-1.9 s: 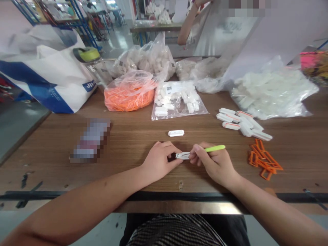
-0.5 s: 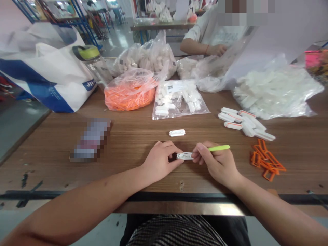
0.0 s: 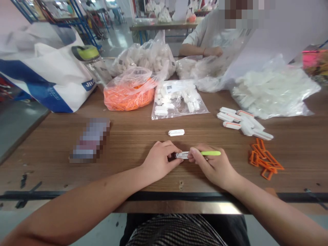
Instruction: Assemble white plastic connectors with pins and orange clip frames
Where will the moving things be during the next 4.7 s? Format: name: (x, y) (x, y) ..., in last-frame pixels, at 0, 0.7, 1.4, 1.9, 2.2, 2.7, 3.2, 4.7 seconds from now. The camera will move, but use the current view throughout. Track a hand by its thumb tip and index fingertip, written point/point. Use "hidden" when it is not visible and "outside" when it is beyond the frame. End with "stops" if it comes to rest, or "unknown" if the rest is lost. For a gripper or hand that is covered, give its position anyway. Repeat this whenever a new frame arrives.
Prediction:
pick tool with lime-green handle: (202, 153) (208, 147) (210, 148) (204, 150) (206, 149) (210, 147) (212, 147) (204, 157)
right hand: (192, 149)/(191, 160) (196, 143)/(194, 156) (198, 144)/(194, 155) (194, 146)/(192, 157) (196, 147)/(193, 157) (199, 143)/(195, 156) (198, 143)/(195, 154) (195, 152)/(195, 164)

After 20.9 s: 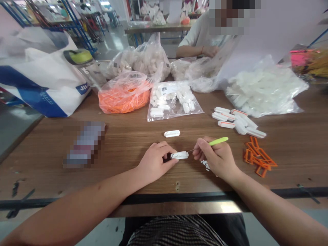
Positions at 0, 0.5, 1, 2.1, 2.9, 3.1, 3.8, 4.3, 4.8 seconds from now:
pick tool with lime-green handle: (209, 144) (208, 145) (210, 143) (207, 145) (211, 144) (208, 146) (203, 151) (205, 145) (206, 146)
right hand: (197, 139)/(195, 152) (196, 139)/(194, 152) (197, 138)/(195, 150) (196, 140)/(194, 153) (199, 139)/(196, 154) (196, 141)/(195, 154) (193, 146)/(194, 159) (194, 140)/(193, 154) (196, 141)/(193, 154)

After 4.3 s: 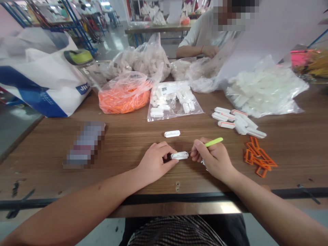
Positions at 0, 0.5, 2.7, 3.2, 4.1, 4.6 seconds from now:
white plastic connector: (180, 156) (180, 156) (177, 150) stops
pick tool with lime-green handle: (206, 145) (206, 146) (207, 128) stops
orange clip frame: hidden hidden hidden (249, 144) (217, 149) (218, 147)
left hand: (177, 159)/(177, 157) (177, 160)/(177, 158) (178, 154)/(180, 142) (177, 155)/(177, 142) stops

